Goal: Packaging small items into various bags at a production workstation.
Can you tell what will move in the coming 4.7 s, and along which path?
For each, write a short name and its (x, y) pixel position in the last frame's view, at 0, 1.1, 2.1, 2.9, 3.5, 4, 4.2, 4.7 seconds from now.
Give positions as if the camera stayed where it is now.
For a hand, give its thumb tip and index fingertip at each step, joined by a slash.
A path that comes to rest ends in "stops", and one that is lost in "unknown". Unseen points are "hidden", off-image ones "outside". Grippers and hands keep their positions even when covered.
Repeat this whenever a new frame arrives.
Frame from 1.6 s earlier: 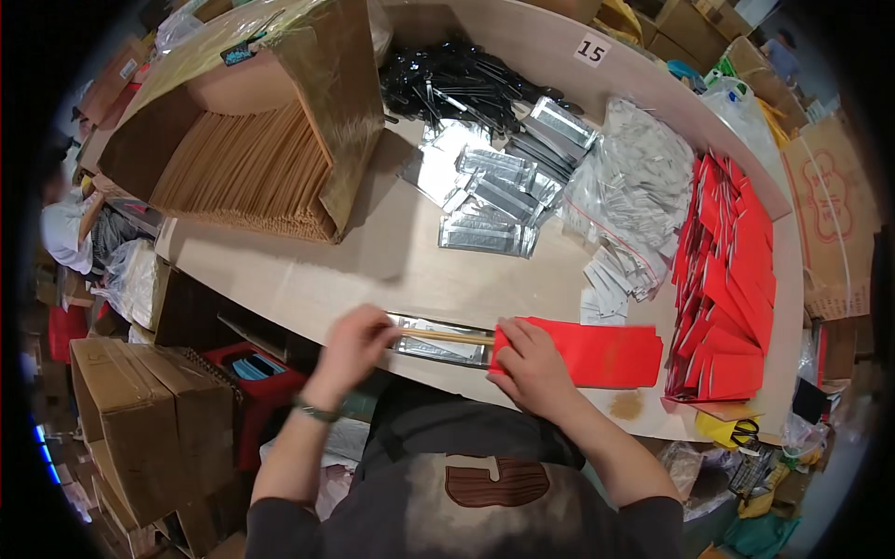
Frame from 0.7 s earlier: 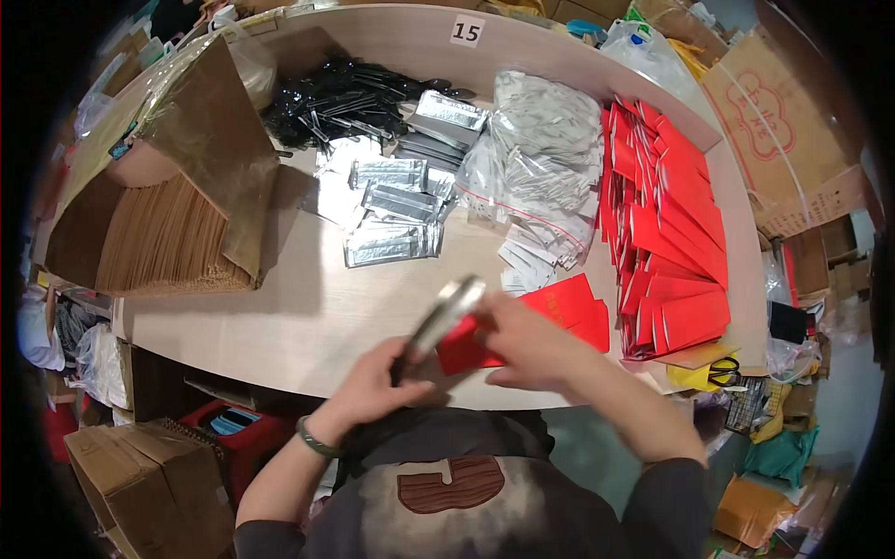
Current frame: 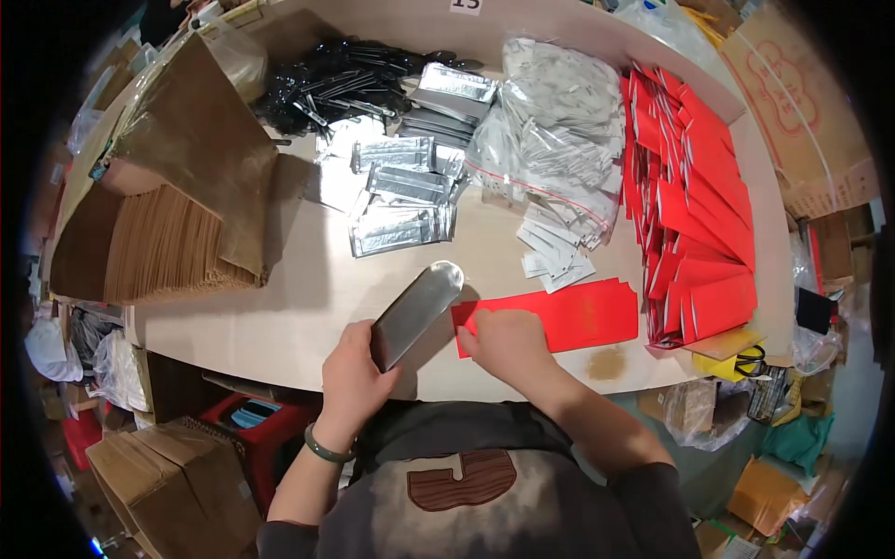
metal scoop: (415, 316) (389, 338) (389, 338) (432, 302) (431, 283) (406, 345) (399, 328) (399, 328)
red paper sleeve: (548, 316) (530, 320) (539, 322) (619, 271) hidden hidden hidden hidden
red paper sleeve: hidden hidden hidden (528, 338) (550, 314) (547, 324) stops
left hand: (393, 362)/(375, 332) (187, 252)/(175, 235) (293, 352)/(297, 355) (387, 340)/(372, 316) (424, 336)/(397, 324) (418, 381)/(419, 304) (323, 296)/(308, 256) (228, 245)/(230, 237)
right hand: (461, 332)/(485, 335) (522, 230)/(520, 226) (431, 350)/(434, 332) (531, 289)/(531, 273) (474, 337)/(494, 329) (455, 330)/(468, 331) (536, 256)/(544, 250) (429, 251)/(430, 246)

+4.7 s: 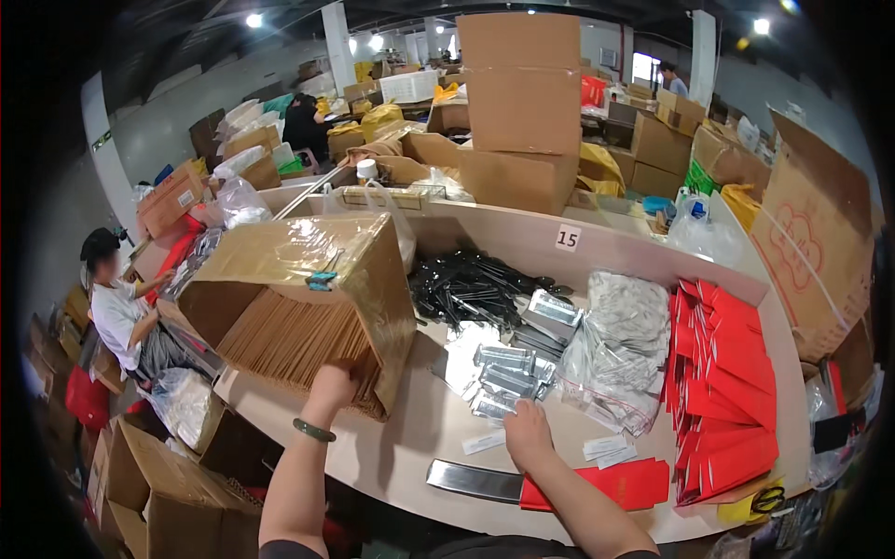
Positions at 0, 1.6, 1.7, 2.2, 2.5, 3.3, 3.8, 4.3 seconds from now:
metal scoop: (480, 482) (480, 482) (480, 482) (480, 482) (491, 473) (500, 459) (503, 470) (469, 471)
pair of wooden chopsticks: hidden (428, 424) (461, 437) (494, 473) hidden hidden hidden hidden
silver foil packet: (499, 407) (491, 406) (467, 474) (488, 471) hidden hidden hidden hidden
left hand: (355, 373)/(356, 368) (402, 473)/(405, 469) (411, 464)/(411, 465) (461, 472)/(466, 465) (494, 494)/(500, 457) (470, 495)/(466, 473) (466, 501)/(466, 470) (466, 497)/(468, 455)
right hand: (510, 426)/(511, 423) (508, 418)/(515, 414) (484, 475)/(494, 464) (514, 502)/(524, 483) (517, 496)/(513, 477) (518, 486)/(542, 488) (539, 480)/(557, 488) (502, 479)/(512, 482)

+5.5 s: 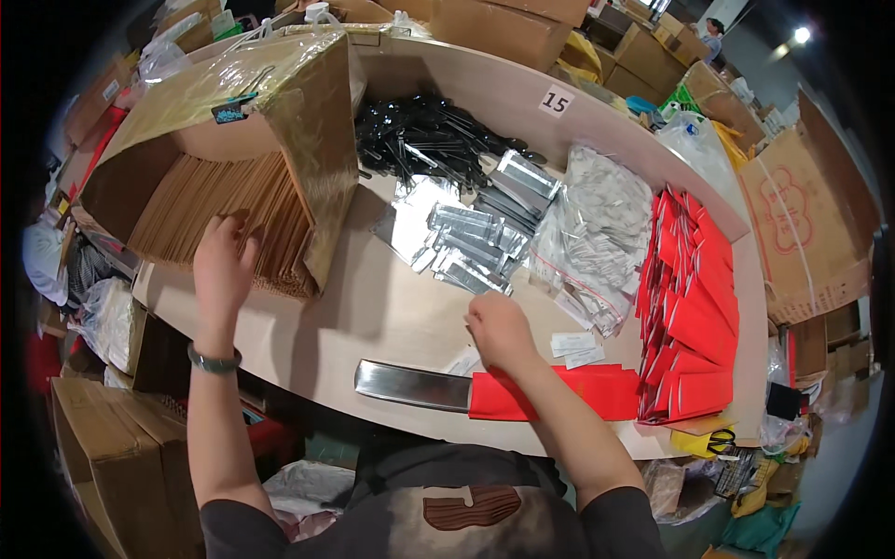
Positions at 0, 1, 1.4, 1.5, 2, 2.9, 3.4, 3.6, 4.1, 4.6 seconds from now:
metal scoop: (420, 387) (420, 387) (420, 387) (420, 387) (420, 387) (556, 382) (465, 360) (454, 371) (467, 386) (440, 374)
red paper sleeve: hidden hidden hidden hidden hidden (577, 385) (558, 385) (554, 384) (557, 387) (551, 384)
pair of wooden chopsticks: hidden (185, 245) (383, 327) (416, 344) (446, 378) hidden hidden hidden hidden hidden
silver foil packet: (471, 275) (472, 272) (437, 333) (413, 386) (441, 375) hidden hidden hidden hidden hidden
left hand: (260, 242)/(257, 224) (224, 307)/(236, 304) (334, 369)/(338, 371) (349, 369)/(349, 373) (412, 379)/(417, 364) (494, 439)/(499, 405) (411, 402)/(407, 356) (400, 413)/(401, 362) (431, 404)/(439, 348) (392, 282)/(395, 251)
right hand: (466, 325)/(473, 318) (478, 299)/(482, 289) (453, 339)/(456, 331) (433, 387)/(438, 375) (465, 416)/(479, 392) (519, 418)/(516, 385) (473, 388)/(492, 387) (476, 383)/(487, 382) (506, 375)/(510, 374) (505, 305)/(506, 299)

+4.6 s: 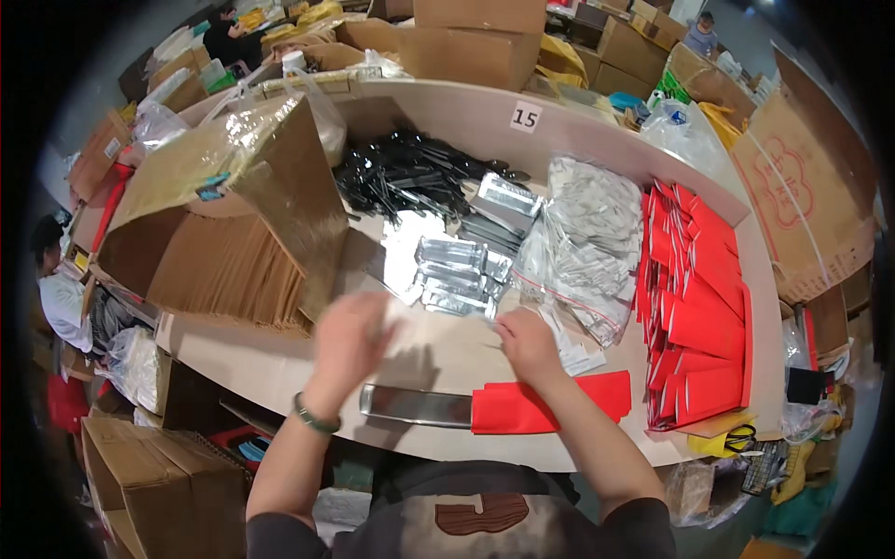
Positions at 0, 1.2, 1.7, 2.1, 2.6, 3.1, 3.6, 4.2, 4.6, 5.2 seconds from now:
metal scoop: (424, 407) (424, 407) (424, 407) (439, 412) (503, 413) (449, 401) (421, 416) stops
red paper sleeve: hidden hidden hidden hidden (572, 401) (561, 407) (549, 404) stops
pair of wooden chopsticks: hidden (227, 305) (442, 404) hidden hidden hidden hidden hidden hidden hidden
pair of wooden chopsticks: hidden hidden hidden hidden hidden hidden hidden hidden (244, 267) (388, 414)
silver foil packet: (459, 300) (459, 300) (440, 398) hidden hidden hidden hidden hidden hidden hidden
left hand: (383, 324)/(382, 296) (252, 355)/(258, 350) (418, 407)/(412, 389) (430, 420)/(423, 384) (479, 454)/(481, 421) (425, 437)/(414, 397) (407, 408)/(405, 367) (271, 300)/(273, 291) (243, 318)/(242, 310) (335, 427)/(334, 427)
right hand: (500, 332)/(500, 326) (481, 441)/(487, 421) (470, 431)/(472, 412) (458, 433)/(454, 412) (505, 436)/(500, 405) (480, 416)/(494, 417) (539, 346)/(543, 348) (442, 278)/(444, 278) (462, 288)/(462, 279) (455, 432)/(463, 421)

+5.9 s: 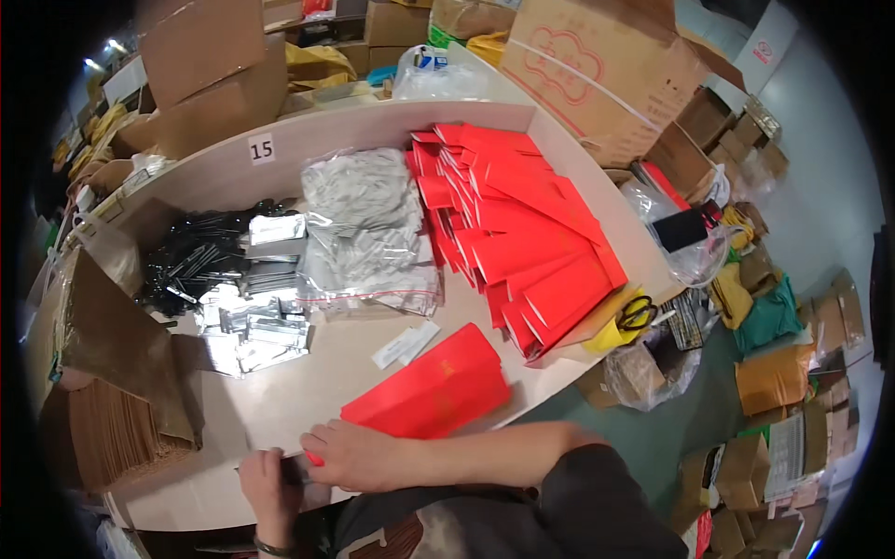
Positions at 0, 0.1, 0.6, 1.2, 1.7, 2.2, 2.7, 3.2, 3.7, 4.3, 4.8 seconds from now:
metal scoop: (294, 470) (294, 441) (378, 428) (324, 449) (303, 466) (303, 466) (303, 466) (303, 466) (303, 466) (303, 466) (274, 409)
red paper sleeve: (413, 397) (452, 336) hidden hidden hidden hidden hidden hidden hidden hidden hidden
red paper sleeve: hidden hidden (423, 380) (427, 385) (414, 395) (414, 395) (414, 395) (414, 395) (414, 395) (425, 403) hidden
pair of wooden chopsticks: hidden hidden hidden hidden hidden hidden (105, 454) (276, 434) (301, 468) hidden hidden
silver foil packet: hidden hidden (269, 350) (269, 350) (269, 350) (263, 353) (311, 467) (311, 467) (311, 467) hidden hidden
left hand: (287, 474)/(272, 448) (265, 465)/(254, 447) (365, 483)/(347, 455) (326, 488)/(287, 451) (264, 466)/(239, 437) (147, 434)/(149, 429) (146, 496)/(134, 488) (281, 492)/(272, 480) (260, 497)/(260, 502) (323, 461)/(313, 442) (302, 471)/(285, 460)
right hand: (333, 468)/(324, 458) (356, 404)/(365, 396) (371, 439)/(369, 416) (362, 428)/(372, 422) (391, 352)/(395, 339) (283, 353)/(277, 344) (319, 394)/(312, 385) (529, 188)/(541, 198) (382, 417)/(376, 391) (357, 461)/(345, 440) (426, 275)/(425, 255)

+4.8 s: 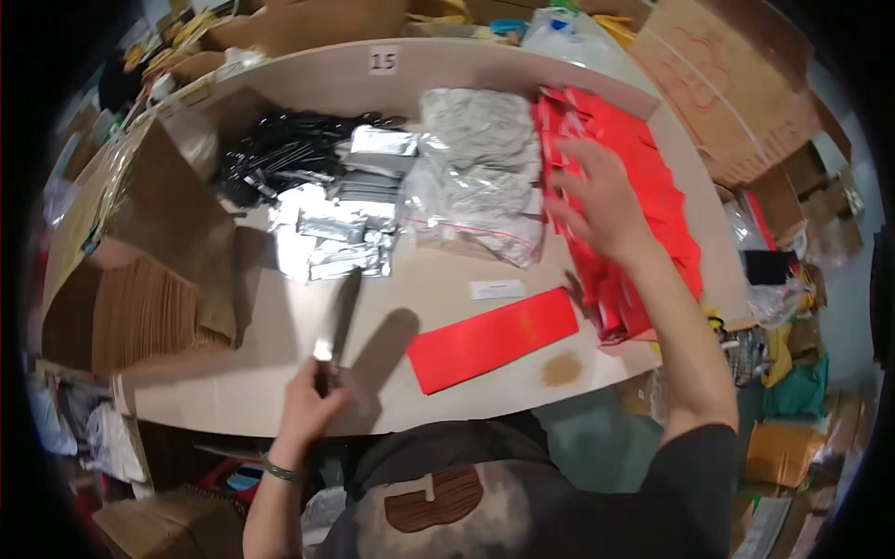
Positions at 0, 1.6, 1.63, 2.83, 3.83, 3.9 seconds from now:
metal scoop: (334, 324) (373, 388) (373, 388) (340, 368) (383, 354) (383, 361)
silver foil packet: (345, 260) (334, 274) (329, 275) hidden hidden hidden
left hand: (345, 395)/(330, 379) (199, 322)/(197, 317) (196, 322)/(195, 316) (377, 387)/(358, 351) (367, 399)/(347, 366) (366, 403)/(346, 366)
right hand: (538, 227)/(543, 206) (362, 286)/(361, 281) (361, 291)/(359, 284) (394, 392)/(389, 367) (421, 368)/(445, 364) (420, 363)/(442, 362)

